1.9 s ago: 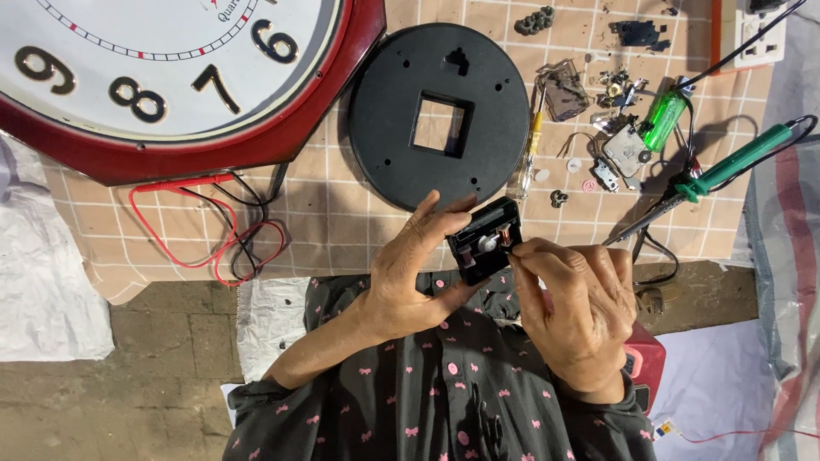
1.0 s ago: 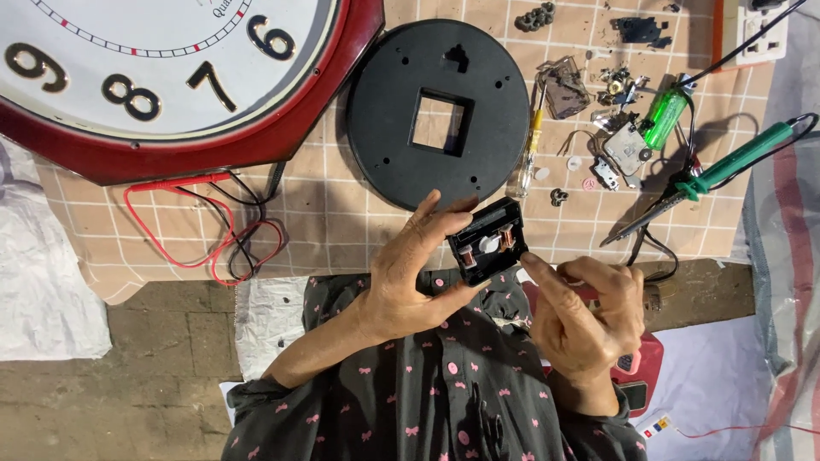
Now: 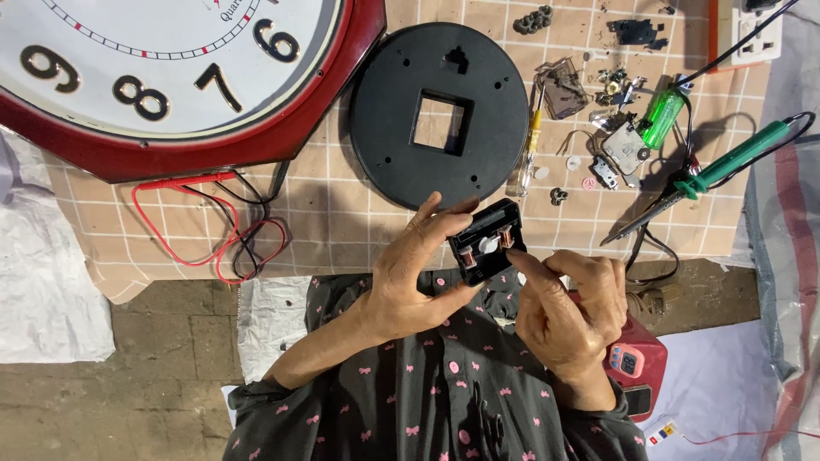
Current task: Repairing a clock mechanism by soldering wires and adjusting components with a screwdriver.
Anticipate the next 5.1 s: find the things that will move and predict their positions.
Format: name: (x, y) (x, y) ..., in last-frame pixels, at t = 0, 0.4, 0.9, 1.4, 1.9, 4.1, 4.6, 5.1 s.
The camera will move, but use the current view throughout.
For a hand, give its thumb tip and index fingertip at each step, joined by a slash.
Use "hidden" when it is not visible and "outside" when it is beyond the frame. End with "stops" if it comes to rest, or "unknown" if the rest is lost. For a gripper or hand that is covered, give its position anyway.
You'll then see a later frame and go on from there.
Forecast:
black square clock movement with copper coils: (487, 242) (471, 222) (467, 174) (470, 171) (465, 176) (466, 163) stops
left hand: (481, 271)/(463, 222) (468, 254)/(447, 195) (468, 197)/(448, 141) (471, 195)/(462, 137) (459, 205)/(457, 142) outside unknown
right hand: (565, 268)/(515, 251) (582, 259)/(552, 246) (635, 239)/(626, 224) (638, 236)/(628, 222) (629, 242)/(624, 227) outside unknown

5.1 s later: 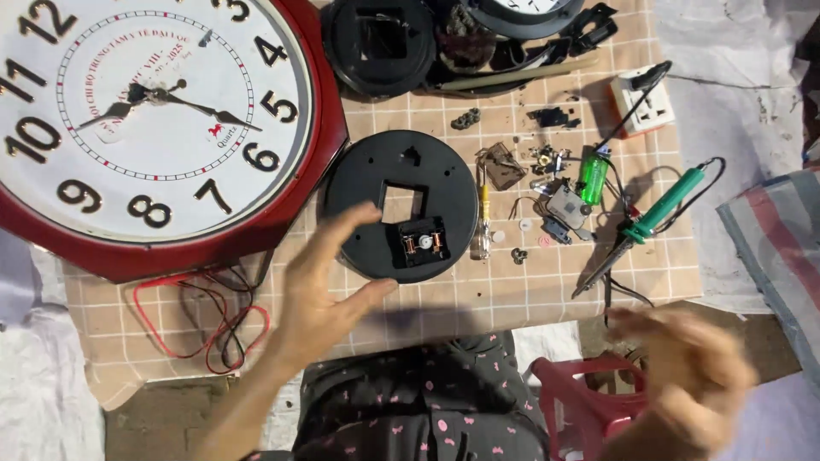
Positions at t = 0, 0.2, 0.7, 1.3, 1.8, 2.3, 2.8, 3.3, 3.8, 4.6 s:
left hand: (393, 281)/(361, 204) (397, 266)/(368, 216) (386, 250)/(364, 222) (384, 248)/(370, 224) (382, 248)/(369, 224) (373, 245)/(368, 223) stops
right hand: (659, 387)/(681, 325) (593, 315)/(594, 285) (554, 240)/(556, 236) (557, 179)/(559, 176) (553, 162)/(556, 151) (597, 206)/(599, 225) (558, 178)/(557, 170) (585, 187)/(584, 179) (542, 173)/(544, 167) (559, 207)/(557, 209)

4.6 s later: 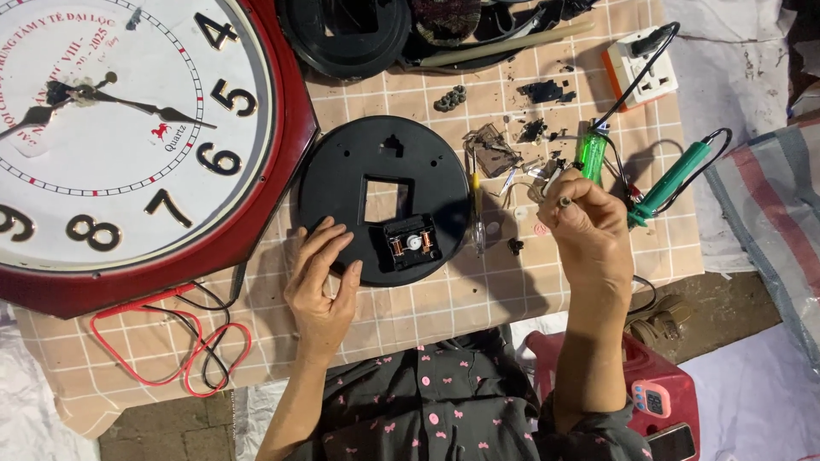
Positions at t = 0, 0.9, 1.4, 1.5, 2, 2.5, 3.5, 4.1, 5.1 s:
black square clock movement with copper coils: (411, 242) (411, 242) (413, 244) (412, 243) (410, 250) (398, 249) (438, 269) (444, 278) (443, 280)
tiny dark metal clock part: (565, 201) (574, 274) (529, 283) (522, 280) (518, 280) (549, 271) (487, 289) (468, 290) (471, 291)
left hand: (358, 257)/(351, 236) (388, 272)/(363, 240) (414, 273)/(395, 221) (413, 272)/(394, 221) (415, 275)/(387, 230) (404, 275)/(372, 234) (435, 298)/(418, 258) (437, 308)/(426, 275) (439, 308)/(419, 270)
right hand: (561, 205)/(558, 207) (583, 275)/(579, 268) (534, 287)/(536, 278) (526, 286)/(529, 278) (526, 283)/(529, 277) (557, 271)/(558, 268) (483, 295)/(494, 297) (472, 293)/(471, 297) (484, 292)/(479, 297)

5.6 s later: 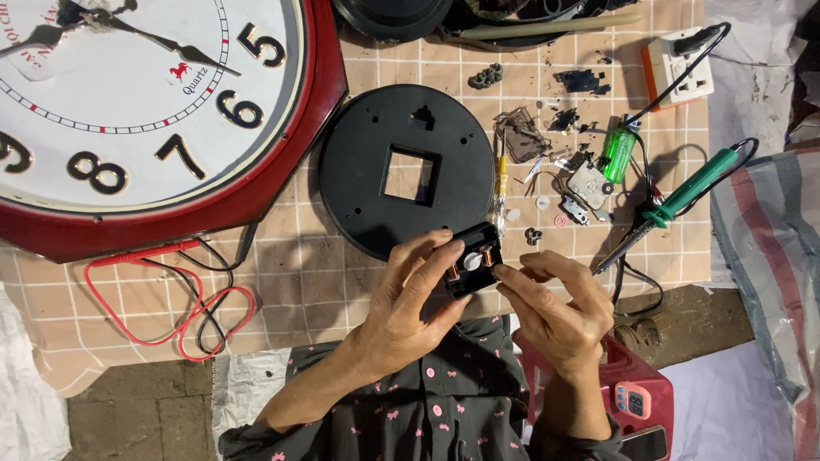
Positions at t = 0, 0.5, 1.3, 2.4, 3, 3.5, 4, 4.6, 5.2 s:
black square clock movement with copper coils: (471, 259) (462, 274) (427, 233) (452, 242) (463, 256) stops
small white plastic gear: (543, 202) (543, 202) (543, 202) (516, 261) (468, 274) stops
left hand: (467, 290)/(461, 246) (456, 303)/(455, 257) (426, 262)/(402, 213) (453, 272)/(437, 232) (460, 281)/(453, 249) (459, 285)/(451, 253) (459, 283)/(450, 256) (429, 273)/(458, 263) (464, 289)/(444, 245)
right hand: (505, 271)/(504, 272) (495, 288)/(488, 290) (573, 219)/(579, 225) (520, 261)/(523, 260) (478, 268)/(477, 274) (481, 269)/(488, 276) (479, 272)/(488, 282) (477, 272)/(481, 279) (517, 283)/(526, 265)

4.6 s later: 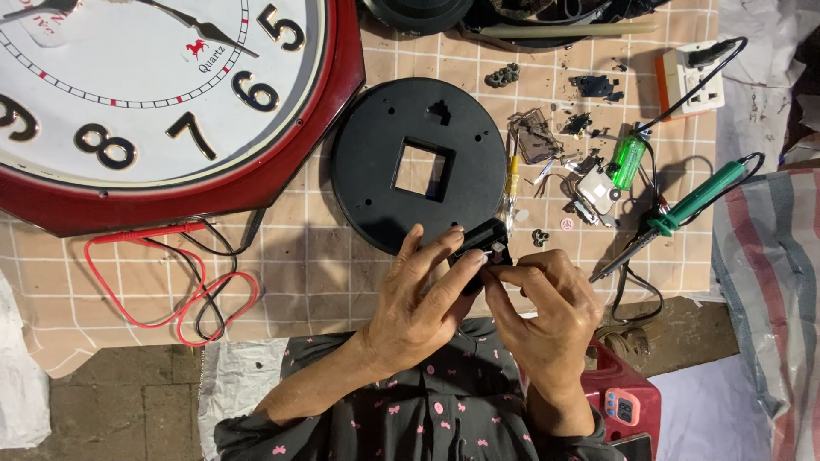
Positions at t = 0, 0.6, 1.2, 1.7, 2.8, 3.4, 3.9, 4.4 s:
black square clock movement with copper coils: (479, 255) (482, 253) (434, 213) (441, 214) (464, 232) (472, 241) (478, 247) (481, 251)
small white plastic gear: (489, 270) (487, 269) (443, 225) (450, 226) (471, 246) (478, 255) (483, 263) (486, 266)
small white plastic gear: (521, 215) (521, 215) (521, 215) (521, 215) (541, 249) (525, 260) (501, 268) (498, 264)
left hand: (441, 266)/(475, 256) (475, 284)/(461, 237) (439, 241)/(409, 191) (442, 242)/(418, 191) (464, 261)/(450, 217) (473, 268)/(460, 225) (479, 274)/(470, 234) (480, 274)/(475, 240)
right hand: (492, 267)/(497, 273) (530, 280)/(540, 262) (610, 247)/(614, 242) (604, 230)/(602, 225) (537, 253)/(552, 246) (529, 257)/(531, 259) (512, 260)/(512, 262) (505, 257)/(504, 260)

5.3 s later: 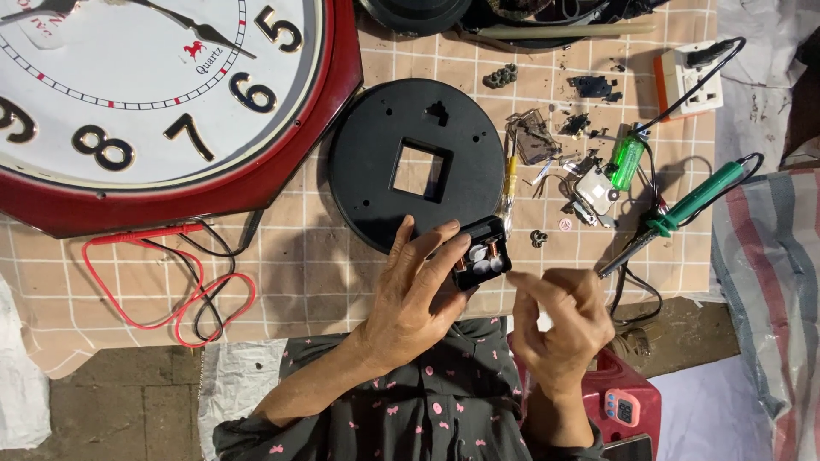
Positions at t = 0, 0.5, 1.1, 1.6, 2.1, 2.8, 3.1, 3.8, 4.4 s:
black square clock movement with copper coils: (478, 252) (483, 254) (462, 241) (453, 236) (455, 239) (460, 246) (461, 248) stops
small white plastic gear: (482, 266) (484, 269) (463, 256) (458, 249) (459, 254) (464, 263) hidden hidden hidden
small white plastic gear: (496, 262) (499, 263) (480, 251) (474, 243) (475, 249) (481, 258) hidden hidden (484, 263)
small pink gear: (566, 224) (566, 224) (566, 224) (566, 224) (545, 240) (500, 272) (474, 273) (466, 269) (468, 271)
left hand: (463, 278)/(462, 240) (472, 282)/(467, 243) (461, 272)/(435, 226) (453, 262)/(433, 218) (456, 265)/(438, 225) (459, 272)/(439, 234) (452, 275)/(439, 237) (462, 275)/(446, 235) (455, 278)/(445, 240)
right hand: (531, 278)/(518, 273) (533, 281)/(510, 268) (637, 265)/(639, 263) (582, 230)/(584, 220) (570, 231)/(576, 231) (512, 272)/(523, 269) (489, 269)/(498, 267) (478, 260)/(480, 259) (515, 283)/(481, 279)

